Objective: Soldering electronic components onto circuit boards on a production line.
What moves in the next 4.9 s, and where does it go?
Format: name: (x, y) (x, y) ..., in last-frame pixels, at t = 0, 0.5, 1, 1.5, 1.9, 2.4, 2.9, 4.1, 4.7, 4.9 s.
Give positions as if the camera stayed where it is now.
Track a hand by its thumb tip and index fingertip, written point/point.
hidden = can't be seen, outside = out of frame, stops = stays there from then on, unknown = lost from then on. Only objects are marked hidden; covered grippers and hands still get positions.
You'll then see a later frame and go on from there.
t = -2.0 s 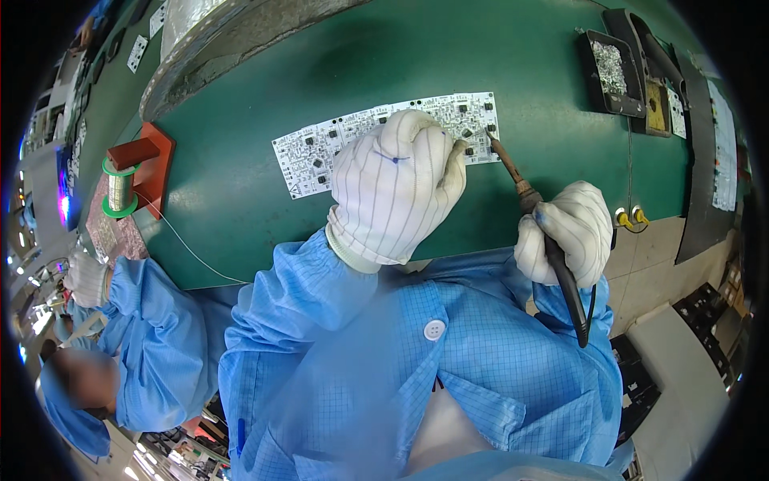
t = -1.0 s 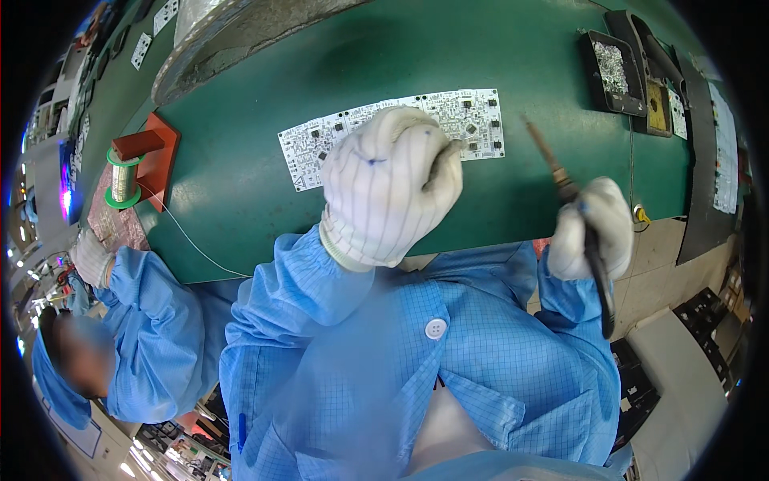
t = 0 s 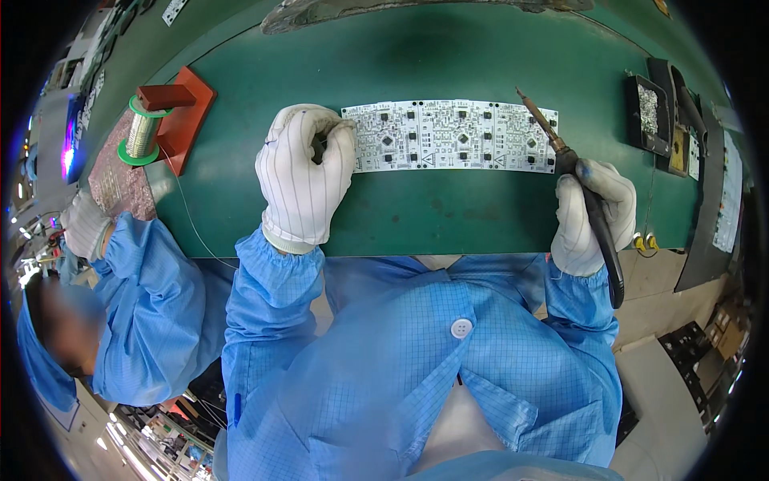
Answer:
soldering iron: (579, 180) (578, 178) (594, 169) (584, 154) (631, 163) (625, 155) (622, 154) (623, 152) (615, 154) (615, 154)
white and orange circuit board panel: (451, 135) (455, 135) (452, 134) (452, 134) (462, 127) (464, 128) (461, 125) (469, 120) (453, 119) (454, 120)
solder wire: (197, 233) (195, 231) (193, 239) (192, 245) (175, 249) (182, 248) (181, 251) (183, 249) (180, 243) (181, 241)
left hand: (329, 128)/(328, 121) (330, 123)/(328, 116) (330, 119)/(323, 116) (354, 136)/(327, 136) (308, 135)/(304, 123) (317, 133)/(310, 126) (310, 129)/(304, 128) (317, 129)/(303, 123) (301, 133)/(288, 123) (299, 135)/(284, 125)
right hand: (566, 180)/(580, 173) (567, 177)/(580, 170) (593, 166)/(601, 139) (567, 136)/(576, 123) (603, 142)/(623, 124) (600, 143)/(620, 122) (597, 142)/(616, 119) (596, 146)/(617, 118) (586, 149)/(608, 116) (583, 150)/(607, 115)

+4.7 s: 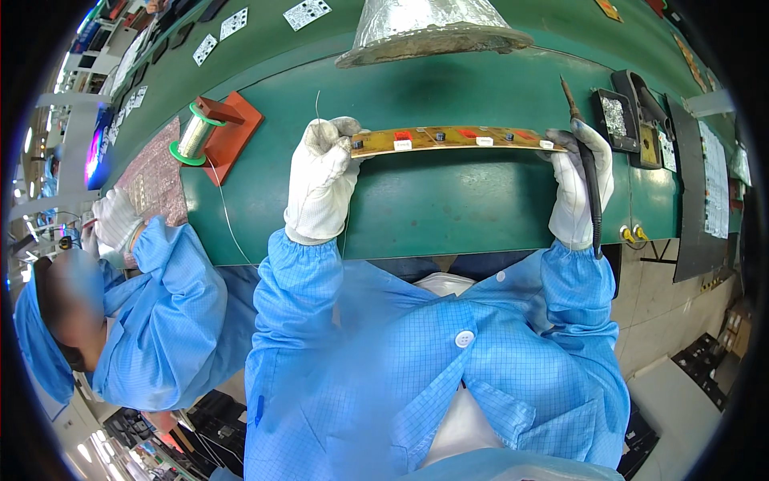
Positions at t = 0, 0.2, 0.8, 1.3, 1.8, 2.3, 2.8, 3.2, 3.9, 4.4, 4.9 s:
soldering iron: (585, 154) (585, 153) (586, 153) (588, 152) (586, 153) (584, 152) (584, 150) (582, 159) (581, 157) (547, 160) (545, 162)
white and orange circuit board panel: (457, 138) (457, 138) (459, 135) (453, 140) (452, 140) (449, 142) (449, 144) (455, 141) (455, 144) (299, 186) (310, 4)
solder wire: (229, 226) (230, 224) (231, 225) (229, 223) (229, 227) (229, 228) (230, 227) (229, 226) (228, 227) (287, 158) (337, 113)
left hand: (346, 146)/(332, 141) (344, 147)/(330, 142) (344, 147)/(325, 139) (350, 153)/(322, 143) (350, 153)/(325, 142) (345, 145)/(324, 134) (341, 139)/(336, 129) (349, 135)/(346, 131) (351, 139)/(348, 137) (207, 218)/(210, 217) (294, 39)/(291, 33)
right hand: (562, 155)/(575, 125) (559, 155)/(574, 124) (558, 153)/(576, 125) (570, 152)/(581, 127) (570, 152)/(579, 127) (565, 154)/(577, 127) (554, 155)/(575, 127) (559, 152)/(572, 131) (558, 151)/(569, 129) (525, 155)/(530, 138) (527, 155)/(530, 142)

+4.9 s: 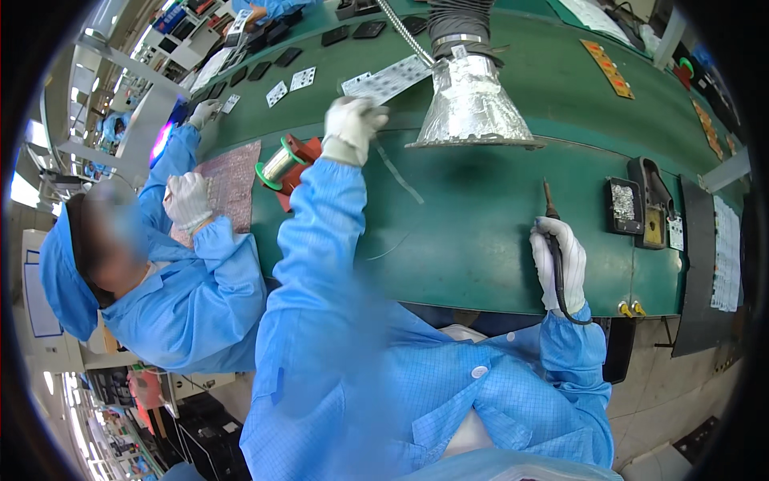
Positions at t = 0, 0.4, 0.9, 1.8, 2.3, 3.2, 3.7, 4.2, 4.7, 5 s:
soldering iron: (554, 240) (563, 236) (631, 107) hidden hidden (586, 243) stops
white and orange circuit board panel: (390, 81) (422, 76) (423, 71) (415, 61) (411, 75) (411, 75) (411, 75) (411, 75) hidden hidden
white and orange circuit board panel: (608, 69) (608, 69) (608, 69) (627, 86) (639, 98) (513, 225) (490, 228) (473, 216) stops
solder wire: (396, 178) (411, 214) (428, 208) (453, 192) (447, 203) (296, 261) (299, 244) (318, 239) (322, 236) (325, 235)
left hand: (374, 108)/(372, 102) (406, 116)/(396, 114) (434, 107)/(414, 98) (434, 89)/(415, 83) (412, 93)/(399, 93) (463, 273)/(437, 260) (438, 252)/(425, 232) (467, 241)/(467, 232) (469, 250)/(471, 241) (469, 253)/(469, 243)
right hand: (540, 234)/(543, 222) (550, 228)/(556, 217) (631, 100)/(631, 94) (620, 77)/(620, 71) (678, 89)/(679, 74) (576, 234)/(590, 221) (584, 235)/(592, 224) (573, 238)/(583, 227) (575, 241)/(588, 231) (578, 243)/(588, 234)

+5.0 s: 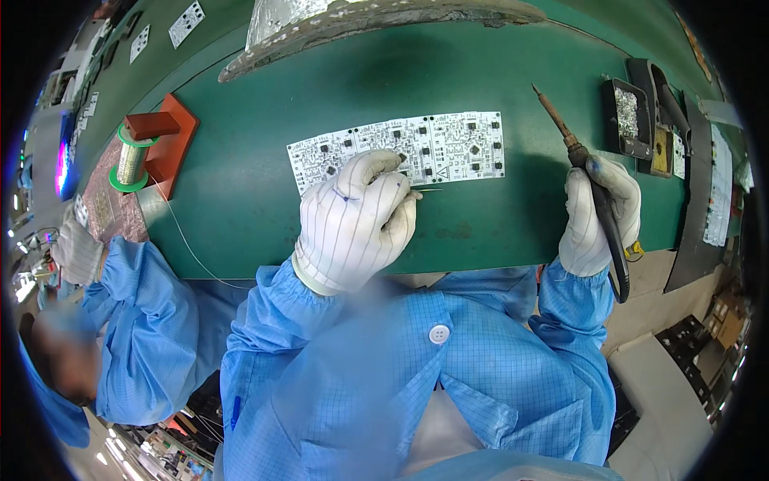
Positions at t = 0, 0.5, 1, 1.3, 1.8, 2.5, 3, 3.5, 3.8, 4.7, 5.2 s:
soldering iron: (591, 178) (591, 181) (535, 249) (530, 249) (531, 247) (545, 237) (549, 233) (556, 231) (561, 228) (586, 186) (604, 179)
white and orange circuit board panel: (402, 144) (403, 147) (402, 154) (399, 153) (399, 152) (418, 154) (417, 155) (418, 155) (445, 163) (446, 164) (438, 169)
solder wire: (191, 250) (194, 253) (193, 259) (189, 260) (190, 264) (186, 261) (186, 262) (183, 260) (182, 261) (183, 268) (178, 276)
left hand: (403, 195)/(401, 184) (399, 190)/(396, 184) (314, 168)/(313, 165) (308, 164)/(306, 161) (309, 162)/(307, 159) (329, 175)/(327, 167) (306, 160)/(303, 157) (302, 153)/(299, 154) (328, 163)/(324, 160) (323, 160)/(318, 162) (307, 164)/(303, 164)
right hand: (573, 176)/(590, 166) (570, 176)/(590, 166) (527, 248)/(541, 242) (521, 247)/(534, 240) (518, 245)/(531, 239) (536, 234)/(545, 227) (534, 233)/(552, 222) (546, 233)/(556, 223) (550, 227)/(560, 218) (570, 182)/(576, 154) (574, 165)/(587, 142)

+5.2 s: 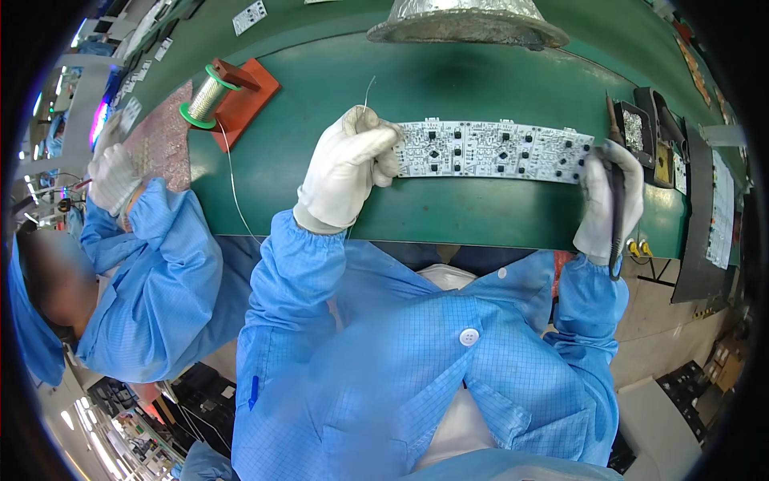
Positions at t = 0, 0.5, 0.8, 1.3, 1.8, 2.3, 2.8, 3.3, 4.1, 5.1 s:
soldering iron: (615, 172) (613, 159) (611, 161) (522, 205) (506, 195) (523, 198) (648, 196) (612, 156) stops
white and orange circuit board panel: (493, 150) (493, 131) (494, 134) (478, 118) (477, 115) (476, 115) (490, 124) stops
solder wire: (237, 204) (239, 193) (240, 194) (244, 190) (244, 198) (243, 197) (246, 183) (250, 175) (249, 177) (248, 183)
left hand: (391, 128)/(383, 131) (369, 105)/(376, 103) (388, 114)/(390, 108) (393, 105)/(386, 108) (398, 102)/(392, 111) (400, 103)/(392, 113) (388, 105)/(378, 104) (374, 101)/(386, 96) (369, 91)/(386, 95) (371, 112)/(375, 99)
right hand: (592, 161)/(601, 144) (592, 151)/(605, 135) (593, 148)/(606, 131) (514, 205)/(525, 188) (498, 196)/(504, 184) (522, 196)/(528, 183) (638, 175)/(641, 167) (595, 152)/(605, 138) (594, 155)/(609, 137) (591, 153)/(611, 133)

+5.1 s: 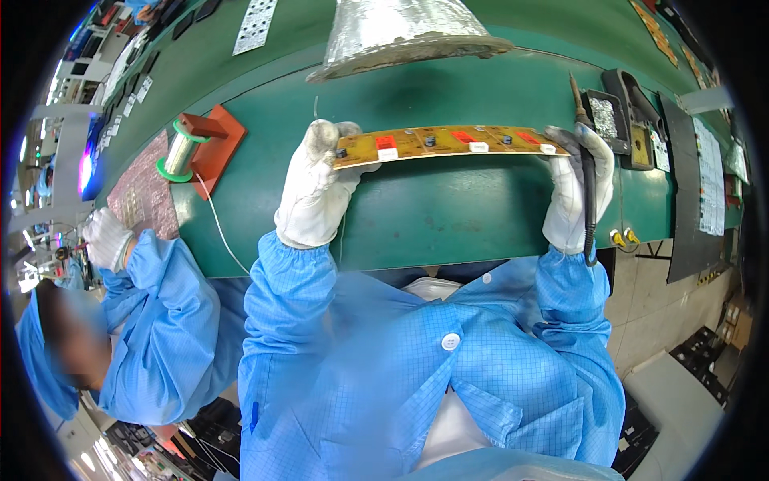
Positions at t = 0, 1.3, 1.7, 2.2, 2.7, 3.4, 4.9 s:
soldering iron: (585, 150) (573, 151) (567, 150) (593, 154) (600, 155) (595, 157) (580, 153)
left hand: (325, 157)/(331, 139) (342, 163)/(335, 152) (350, 167)/(337, 157) (336, 156)/(323, 145) (340, 155)/(323, 150) (338, 154)/(319, 148) (323, 133)/(338, 133)
right hand: (557, 155)/(578, 129) (555, 150)/(563, 123) (550, 149)/(551, 120) (572, 151)/(588, 128) (580, 158)/(602, 137) (573, 156)/(593, 136) (552, 164)/(570, 135)

